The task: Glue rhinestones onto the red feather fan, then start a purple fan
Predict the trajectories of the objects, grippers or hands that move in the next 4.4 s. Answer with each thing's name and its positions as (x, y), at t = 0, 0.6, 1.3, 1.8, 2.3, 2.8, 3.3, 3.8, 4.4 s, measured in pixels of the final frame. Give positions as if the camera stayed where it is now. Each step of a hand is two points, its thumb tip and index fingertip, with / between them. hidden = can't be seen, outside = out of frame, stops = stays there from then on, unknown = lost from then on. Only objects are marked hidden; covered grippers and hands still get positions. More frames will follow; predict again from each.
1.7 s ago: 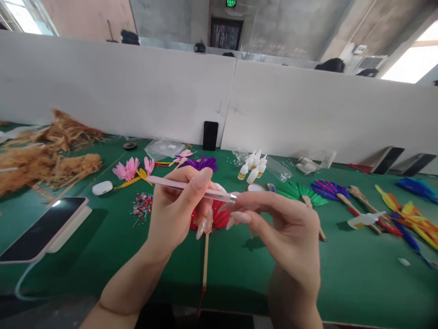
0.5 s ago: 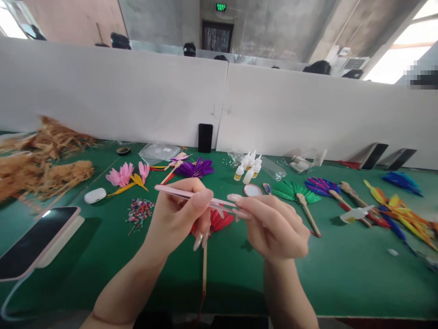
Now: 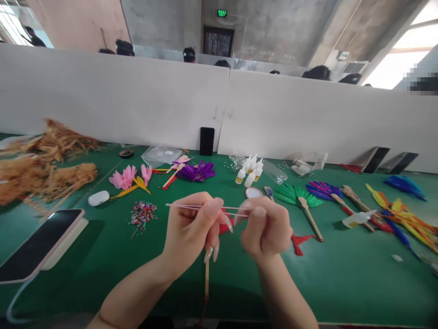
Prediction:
pink tweezers: (207, 209) (195, 202) (190, 219) (189, 215) (190, 214) (194, 211) (197, 215) (200, 226) outside
left hand: (213, 200)/(223, 233) (192, 188)/(210, 222) (187, 206)/(211, 232) (188, 203)/(200, 233) (188, 200)/(206, 225) (197, 198)/(206, 228) (212, 195)/(197, 234) (222, 216)/(206, 242) outside
right hand: (252, 212)/(240, 211) (248, 198)/(241, 204) (248, 227)/(241, 241) (251, 219)/(243, 239) (255, 213)/(246, 226) (245, 222)/(241, 224) (249, 228)/(227, 232) (238, 226)/(229, 240) outside

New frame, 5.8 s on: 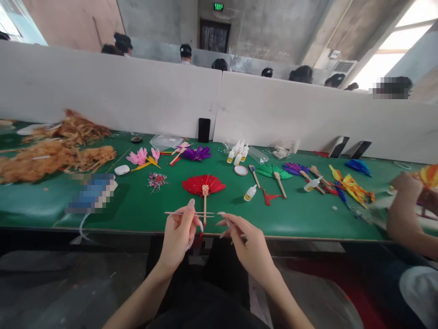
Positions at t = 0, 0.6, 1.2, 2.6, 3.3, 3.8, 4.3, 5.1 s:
pink tweezers: (190, 214) (210, 182) (239, 158) (240, 142) (216, 136) (204, 130) (210, 133) (210, 139)
left hand: (195, 204)/(197, 227) (217, 175)/(215, 190) (246, 158)/(242, 161) (243, 141)/(238, 148) (220, 130)/(220, 142) (208, 123)/(212, 133) (218, 134)/(220, 130) (218, 139)/(223, 137)
right hand: (230, 225)/(219, 217) (233, 201)/(225, 196) (231, 198)/(224, 200) (259, 160)/(254, 154) (231, 141)/(228, 132) (233, 129)/(224, 138) (233, 131)/(230, 140) (226, 135)/(234, 149)

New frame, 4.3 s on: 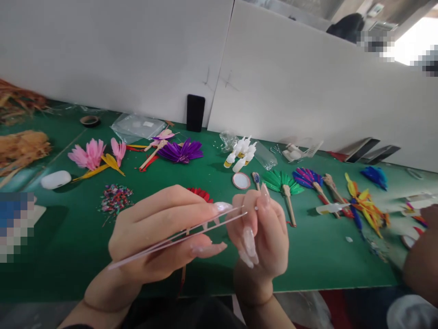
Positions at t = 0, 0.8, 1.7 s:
pink tweezers: (181, 238) (183, 251) (176, 263)
left hand: (212, 242)/(221, 218) (210, 262)/(228, 232) (213, 253)/(221, 240)
right hand: (257, 197)/(247, 236) (237, 203)/(254, 251) (234, 202)/(249, 247)

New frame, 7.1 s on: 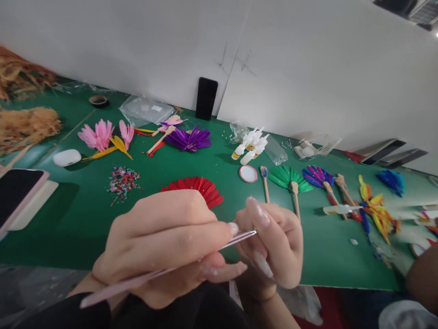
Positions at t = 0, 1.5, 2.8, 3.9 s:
pink tweezers: (174, 266) (173, 268) (200, 234) hidden
left hand: (238, 263)/(224, 244) (237, 250)/(226, 241) (234, 250)/(234, 260) unknown
right hand: (255, 202)/(262, 259) (257, 208)/(257, 257) (264, 226)/(261, 270) (286, 249)/(254, 259)

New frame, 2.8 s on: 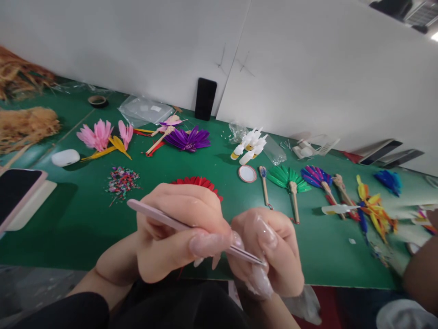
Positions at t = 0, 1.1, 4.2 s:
pink tweezers: (197, 233) hidden (196, 278)
right hand: (260, 225)/(257, 268) (281, 248)/(251, 258) unknown

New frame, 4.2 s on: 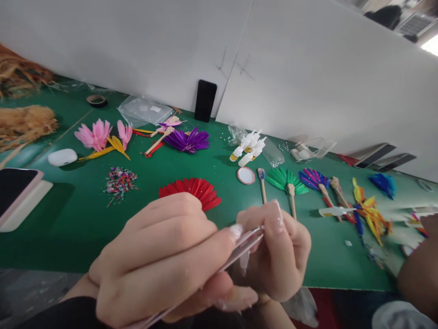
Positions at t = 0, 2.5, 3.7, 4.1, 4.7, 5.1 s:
pink tweezers: (202, 279) (181, 273) (181, 245) (171, 238) (194, 288) (192, 282)
left hand: (262, 267)/(271, 246) (241, 273)/(233, 249) (219, 244)/(215, 248) (214, 251)/(218, 251) unknown

